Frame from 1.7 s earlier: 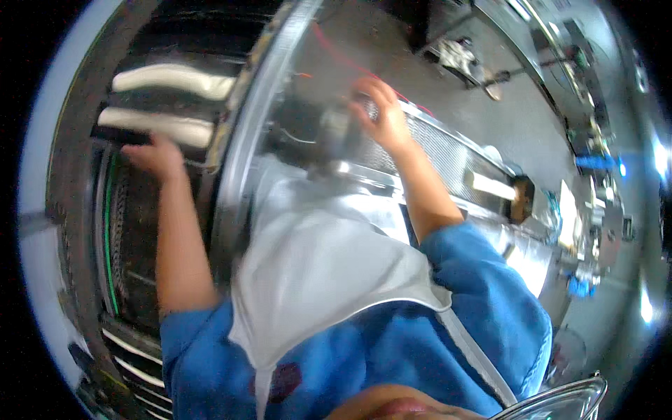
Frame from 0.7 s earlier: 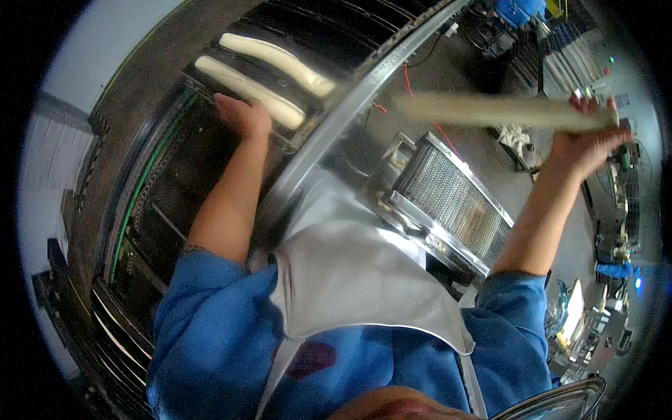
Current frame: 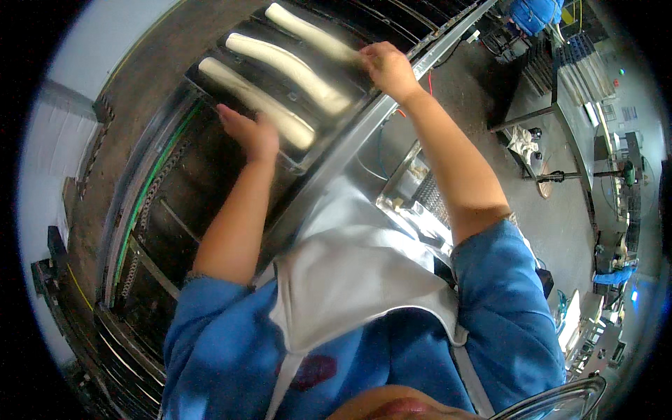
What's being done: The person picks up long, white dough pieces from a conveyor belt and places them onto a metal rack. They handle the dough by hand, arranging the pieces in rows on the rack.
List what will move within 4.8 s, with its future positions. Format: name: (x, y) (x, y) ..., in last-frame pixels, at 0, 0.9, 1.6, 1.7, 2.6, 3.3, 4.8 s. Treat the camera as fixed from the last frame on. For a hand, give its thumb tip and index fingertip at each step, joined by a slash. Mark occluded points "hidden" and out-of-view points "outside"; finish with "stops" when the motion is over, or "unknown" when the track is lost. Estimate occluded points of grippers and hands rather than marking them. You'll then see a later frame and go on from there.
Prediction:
long white dough piece: (315, 37) (328, 41) stops
long white dough piece: hidden (528, 263) (525, 262) (537, 253) (371, 63) (334, 65) (289, 133)
black grooved baking tray: (310, 52) (337, 49) (345, 55) (341, 59) (341, 107) (317, 115) (279, 148)
left hand: (259, 113)/(220, 107) (251, 99)/(216, 93) (251, 104)/(223, 102) (249, 108)/(219, 109) (264, 173)/(223, 166) (236, 203)/(197, 195) (211, 239)/(176, 232)
right hand: (367, 60)/(367, 50) (430, 151)/(442, 132) (496, 230)/(512, 227) (519, 223)/(532, 222) (408, 73)/(410, 62) (359, 94)/(360, 81) (440, 68)/(448, 57)

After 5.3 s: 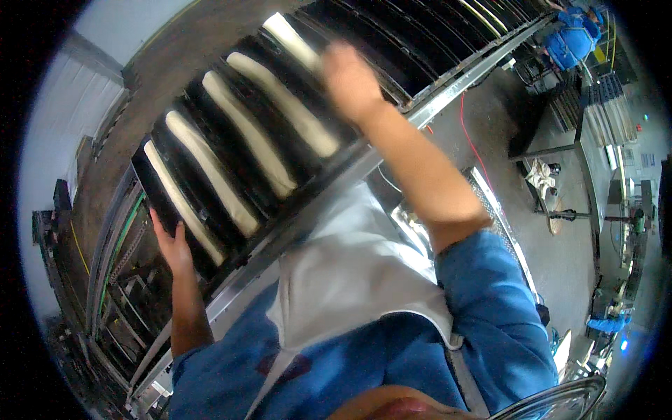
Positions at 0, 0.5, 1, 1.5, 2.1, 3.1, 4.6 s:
long white dough piece: (304, 52) (304, 61) (138, 267) stops
long white dough piece: hidden hidden (516, 288) (514, 281) (567, 190) (295, 83) (318, 86)
black grooved baking tray: (249, 136) (243, 143) (164, 267) stops
black grooved baking tray: (399, 37) (399, 37) (399, 37) (399, 37) (340, 75) (347, 62) (363, 47)
left hand: (178, 223)/(152, 208) (175, 226)/(149, 210) (228, 190)/(212, 153) (333, 85)/(292, 85) (292, 102)/(266, 101) (301, 90)/(283, 91) (305, 73)/(279, 73)
right hand: (334, 79)/(337, 68) (313, 82)/(340, 76) (454, 181)/(467, 163) (484, 249)/(497, 245) (630, 184)/(625, 175) (322, 109)/(326, 111) (530, 46)/(530, 35)

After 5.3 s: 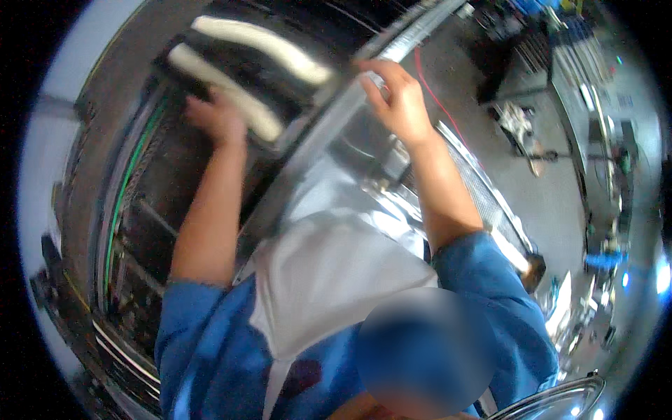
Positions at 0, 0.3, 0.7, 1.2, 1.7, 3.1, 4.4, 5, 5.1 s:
long white dough piece: (510, 252) (510, 252) (511, 236) (494, 68) (208, 117) stops
long white dough piece: hidden hidden hidden hidden hidden (510, 231) (249, 65) stops
long white dough piece: hidden hidden hidden hidden hidden hidden (514, 270) (513, 251) (513, 252)
black grooved baking tray: (278, 42) (282, 31) (287, 20) (271, 40) (251, 63) (239, 74) (216, 102) (195, 117) (194, 117)
left hand: (215, 88)/(190, 97) (209, 94)/(186, 99) (206, 102)/(185, 105) (207, 112)/(178, 114) (191, 146)/(164, 147) (162, 163)/(142, 166) (148, 202)/(131, 204) (136, 219)/(123, 215) (136, 219)/(124, 216)
right hand: (372, 84)/(373, 69) (454, 195)/(474, 182) (492, 203)/(508, 204) (643, 135)/(627, 97) (321, 38)/(326, 21) (501, 212)/(515, 209) (422, 103)/(425, 90) (484, 229)/(501, 221) (498, 226)/(506, 221)

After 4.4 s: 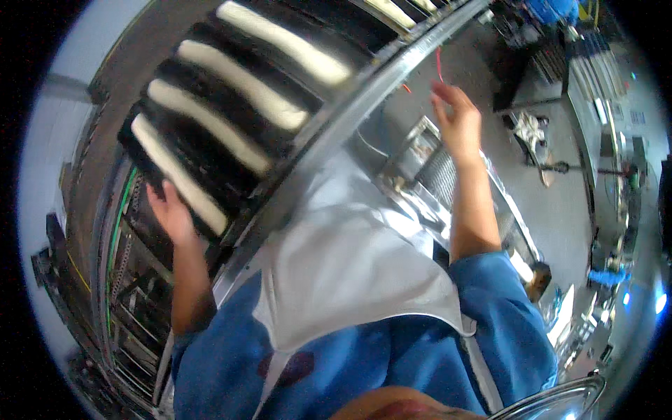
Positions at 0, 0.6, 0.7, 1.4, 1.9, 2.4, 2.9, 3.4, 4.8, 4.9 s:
long white dough piece: (521, 266) (520, 251) (520, 253) (383, 3) (272, 52) stops
long white dough piece: hidden hidden hidden hidden hidden (525, 266) (524, 262) (543, 249) (252, 103) (252, 103)
black grooved baking tray: (242, 89) (218, 103) (218, 103) (215, 123) (205, 138) (209, 150) (209, 150) (209, 150) hidden hidden
black grooved baking tray: hidden hidden hidden hidden hidden hidden hidden outside (365, 19) (361, 22)
left hand: (167, 180)/(149, 182) (152, 197)/(138, 193) (153, 197)/(140, 194) (149, 220)/(136, 216) (140, 230)/(122, 229) (162, 167)/(139, 143) (198, 179)/(189, 150) (209, 179)/(201, 153) (301, 37)/(275, 45) (302, 34)/(273, 47)
right hand: (438, 101)/(441, 89) (493, 231)/(509, 223) (506, 228)/(515, 223) (510, 13)/outside (333, 66)/(327, 57) (496, 215)/(508, 208) (495, 239)/(511, 231) (538, 228)/(548, 228) (502, 240)/(514, 235) (501, 241)/(512, 235)

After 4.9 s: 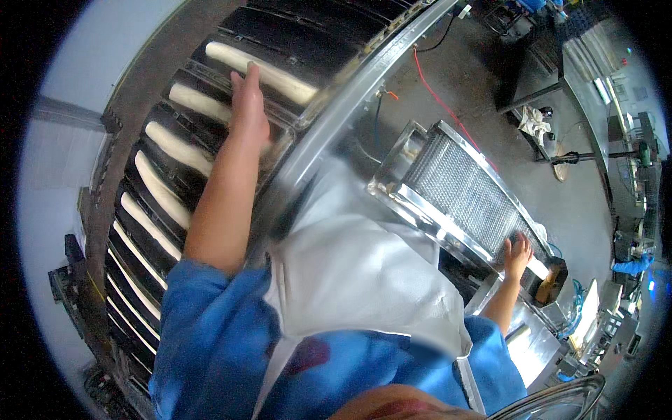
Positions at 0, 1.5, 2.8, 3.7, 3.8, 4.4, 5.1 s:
long white dough piece: hidden hidden (543, 253) (281, 61) (285, 55) (297, 59) (297, 59)
black grooved baking tray: (302, 39) (244, 95) (274, 65) (272, 89) (277, 84) (293, 68) (302, 68)
left hand: (253, 62)/(239, 76) (191, 142)/(182, 142) (210, 114)/(197, 118) (233, 127)/(204, 136) (237, 123)/(207, 131) (235, 117)/(207, 125) (237, 102)/(232, 107)
right hand: (508, 242)/(520, 233) (348, 123)/(347, 115) (591, 259)/(595, 241) (315, 68)/(313, 57) (310, 73)/(320, 59) (360, 105)/(367, 85) (460, 357)/(465, 366)

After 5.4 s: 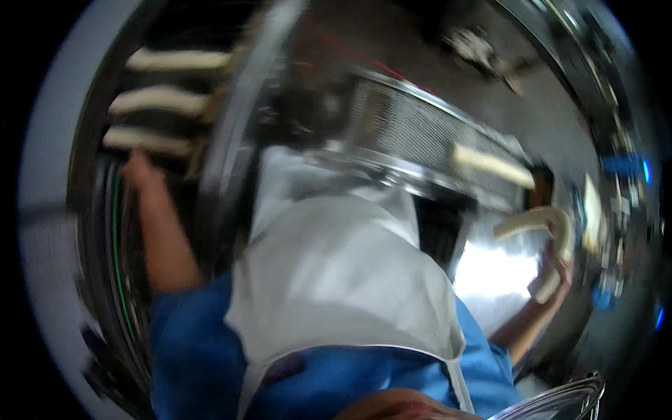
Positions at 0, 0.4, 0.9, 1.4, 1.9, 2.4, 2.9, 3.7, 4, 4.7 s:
long white dough piece: (551, 231) outside (171, 70) (177, 83) stops
long white dough piece: (494, 166) (494, 166) (448, 141) (402, 120) outside (171, 84) stops
long white dough piece: hidden hidden hidden (396, 111) (396, 111) (396, 111) (396, 111) (454, 120) (444, 55) (217, 23)
black grooved baking tray: (178, 65) (147, 108) (145, 126) (159, 124) (127, 259) stops
left hand: (137, 143)/(139, 147) (143, 178)/(127, 191) (138, 208)/(124, 213) (137, 213)/(126, 224) (113, 247)/(101, 256) (113, 271)/(100, 280) (111, 255)/(90, 260) (115, 223)/(95, 218) (126, 214)/(104, 207) (140, 200)/(117, 195)
right hand: (555, 253)/(553, 238) outside (212, 75)/(203, 61) (373, 130)/(381, 98) outside (204, 32)/(206, 26) (293, 81)/(284, 64) (411, 104)/(420, 98) (467, 21)/(469, 25) outside

